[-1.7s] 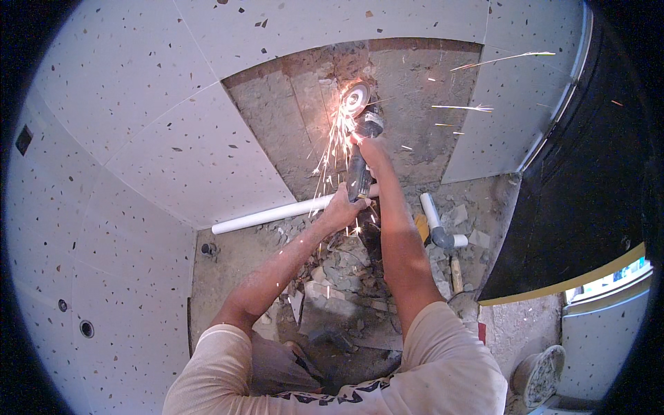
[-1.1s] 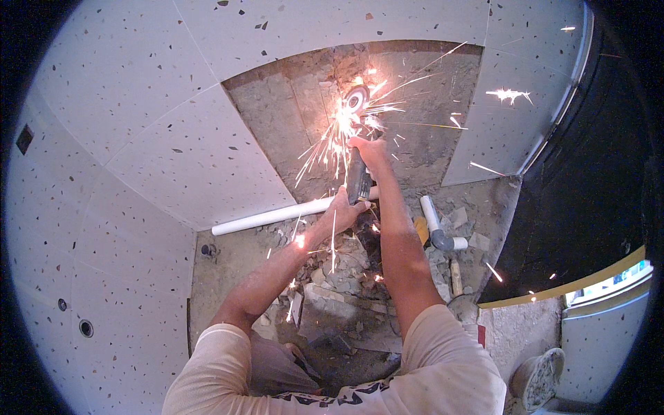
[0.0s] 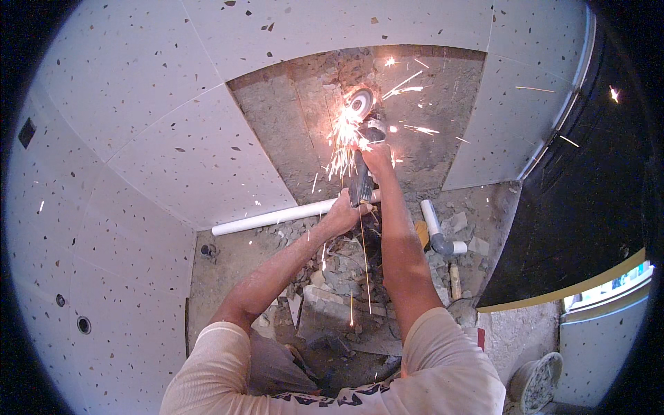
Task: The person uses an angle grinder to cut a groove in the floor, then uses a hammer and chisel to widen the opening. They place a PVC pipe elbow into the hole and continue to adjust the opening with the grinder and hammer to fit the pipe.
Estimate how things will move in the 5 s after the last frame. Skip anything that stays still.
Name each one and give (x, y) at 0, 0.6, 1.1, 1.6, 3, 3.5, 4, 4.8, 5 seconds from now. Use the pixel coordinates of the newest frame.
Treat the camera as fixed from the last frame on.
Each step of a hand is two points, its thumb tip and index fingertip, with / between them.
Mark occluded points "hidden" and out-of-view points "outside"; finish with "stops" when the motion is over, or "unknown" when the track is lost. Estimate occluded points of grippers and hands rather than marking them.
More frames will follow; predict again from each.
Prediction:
angle grinder: (364, 149) (363, 150) (359, 153) (358, 151) (367, 149) (368, 150) (351, 154) (369, 147) (366, 150)
left hand: (365, 206)/(357, 189) (370, 209)/(360, 196) (367, 209)/(360, 194) (363, 207)/(354, 197) (369, 207)/(363, 199) (372, 207)/(368, 198) (354, 215)/(349, 210) (375, 203)/(366, 191) (370, 209)/(363, 197)
right hand: (357, 147)/(365, 151) (356, 140)/(361, 140) (351, 145)/(355, 146) (351, 148)/(352, 146) (364, 146)/(367, 141) (362, 146)/(364, 141) (343, 150)/(345, 148) (360, 142)/(363, 140) (356, 140)/(359, 146)

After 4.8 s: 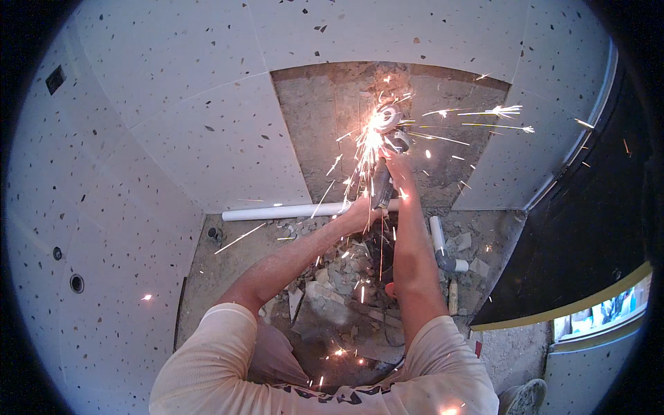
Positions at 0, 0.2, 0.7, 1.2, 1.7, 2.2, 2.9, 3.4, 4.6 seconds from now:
angle grinder: (388, 158) (385, 160) (387, 166) (388, 183) (377, 194) (327, 217) (242, 256) stops
left hand: (388, 210)/(381, 198) (381, 216)/(376, 204) (382, 224)/(378, 209) (375, 237)/(364, 223) (368, 248)/(362, 242) (340, 261)/(339, 254) (254, 287)/(256, 291) (255, 278)/(255, 285) (251, 286)/(240, 287)
right hand: (380, 153)/(382, 152) (376, 150)/(377, 156) (381, 162)/(386, 168) (380, 175)/(383, 178) (374, 181)/(374, 187) (330, 208)/(328, 216) (341, 247)/(350, 241) (418, 302)/(428, 290) (405, 287)/(407, 284)

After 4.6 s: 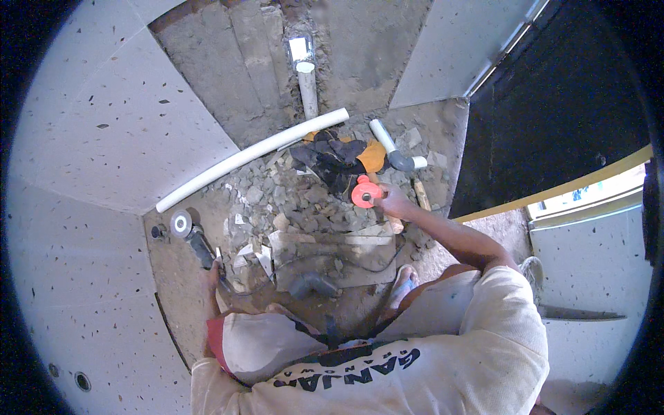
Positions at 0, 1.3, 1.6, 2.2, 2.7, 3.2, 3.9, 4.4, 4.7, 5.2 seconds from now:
chisel with orange-red hand guard: (365, 190) (359, 126) (317, 74) (313, 59) (315, 45) (312, 43) (309, 37) (309, 36) (316, 35) (318, 32)
wooden-handled hammer: (388, 212) (438, 129) (460, 101) (439, 105) (547, 121) (428, 70) (521, 88) (425, 52) (547, 109) (572, 91)
left hand: (217, 265)/(207, 271) (351, 118)/(358, 120) (317, 58)/(322, 64) (304, 41)/(310, 45) (304, 28)/(311, 29) (302, 30)/(305, 30) (298, 23)/(305, 22) (300, 22)/(304, 22) (303, 21)/(304, 22) (311, 27)/(314, 25)
right hand: (370, 200)/(371, 197) (408, 172)/(415, 134) (429, 134)/(436, 106) (415, 144)/(417, 130) (503, 118)/(510, 105) (395, 93)/(406, 86) (488, 84)/(486, 81) (402, 85)/(412, 80) (524, 97)/(522, 89) (570, 88)/(570, 78)

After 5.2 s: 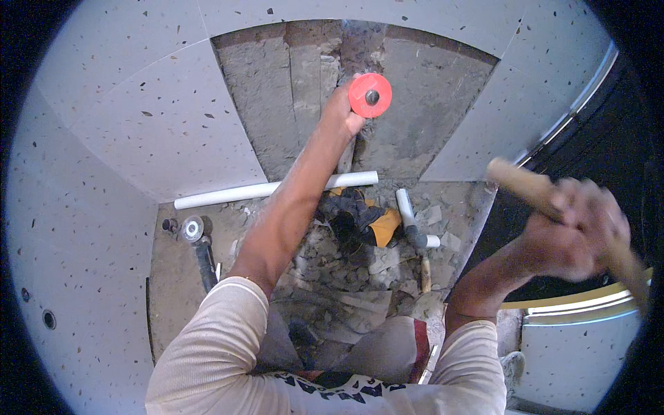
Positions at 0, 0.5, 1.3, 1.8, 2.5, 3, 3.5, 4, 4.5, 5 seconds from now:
chisel with orange-red hand guard: (366, 93) (366, 100) (374, 101) (372, 91) (362, 90) (374, 128) (343, 114) (347, 111) (343, 114) (334, 120)
wooden-handled hammer: (586, 226) (490, 178) (410, 155) (592, 248) (517, 213) (467, 194) (468, 206) (414, 188) (387, 194) (399, 193)
left hand: (361, 86)/(365, 84) (351, 84)/(359, 83) (358, 83)/(372, 82) (348, 75)/(360, 73) (348, 76)/(361, 71) (364, 107)/(372, 110) (327, 99)/(338, 97) (330, 97)/(341, 91) (326, 100)/(338, 98) (342, 104)/(342, 109)
right hand: (589, 214)/(592, 200) (450, 188)/(463, 179) (426, 173)/(430, 170) (566, 196)/(569, 199) (489, 177)/(492, 175) (440, 204)/(445, 204) (438, 209)/(443, 212) (386, 200)/(396, 191) (375, 187)/(385, 176) (387, 202)/(394, 196)

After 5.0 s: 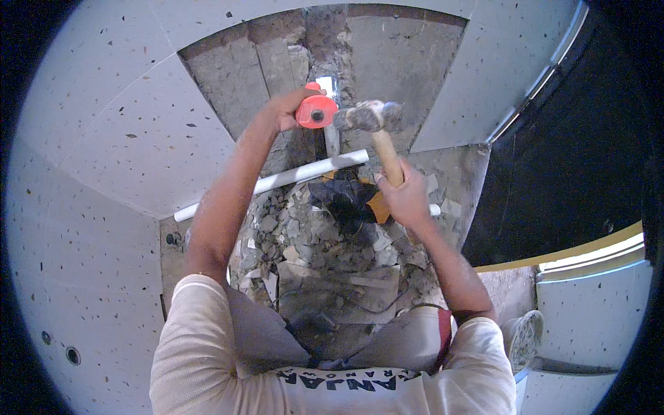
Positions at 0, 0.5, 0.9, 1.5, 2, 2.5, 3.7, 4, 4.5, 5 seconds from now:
chisel with orange-red hand guard: (315, 105) (308, 107) (311, 109) (311, 109) (301, 105) (292, 104) (281, 101) (282, 102) (282, 110) (304, 143)
wooden-handled hammer: (390, 166) (397, 195) (410, 195) (333, 205) stops
left hand: (321, 88)/(323, 93) (319, 97)/(318, 100) (320, 97)/(321, 102) (320, 100)/(321, 104) (311, 106)/(312, 113) (296, 110)/(291, 117) (303, 125)/(275, 105) (296, 125)/(276, 111) (275, 89)/(252, 70) (306, 106)/(296, 109)
right hand: (380, 176)/(387, 170) (384, 198)/(392, 195) (397, 198)/(403, 199) (343, 163)/(351, 156) (311, 99)/(292, 105) (302, 100)/(286, 103) (255, 104)/(263, 103) (254, 109)/(257, 109) (276, 119)/(270, 120) (306, 153)/(302, 162)

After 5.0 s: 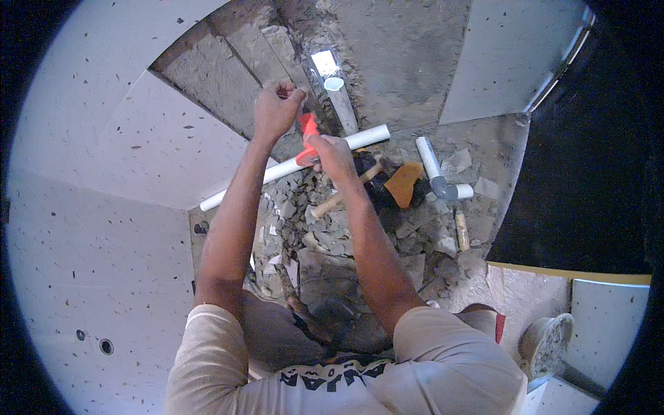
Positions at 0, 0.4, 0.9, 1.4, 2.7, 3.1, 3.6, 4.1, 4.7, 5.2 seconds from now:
chisel with orange-red hand guard: (308, 128) (350, 191) (368, 203) stops
left hand: (302, 88)/(294, 93) (296, 100)/(291, 109) (272, 81)/(243, 69) (277, 92)/(225, 61) (274, 92)/(225, 57) (269, 91)/(242, 75) (319, 98)/(312, 89) (302, 92)/(302, 87) (403, 182)/(403, 181) (357, 175)/(354, 173)
right hand: (309, 139)/(308, 148) (346, 195)/(358, 198) (363, 143)/(369, 138) (318, 59)/(322, 52) (368, 106)/(401, 98) (314, 237)/(304, 207) (254, 341)/(223, 330) (419, 319)/(409, 313) (432, 218)/(418, 211) (432, 213)/(437, 193)

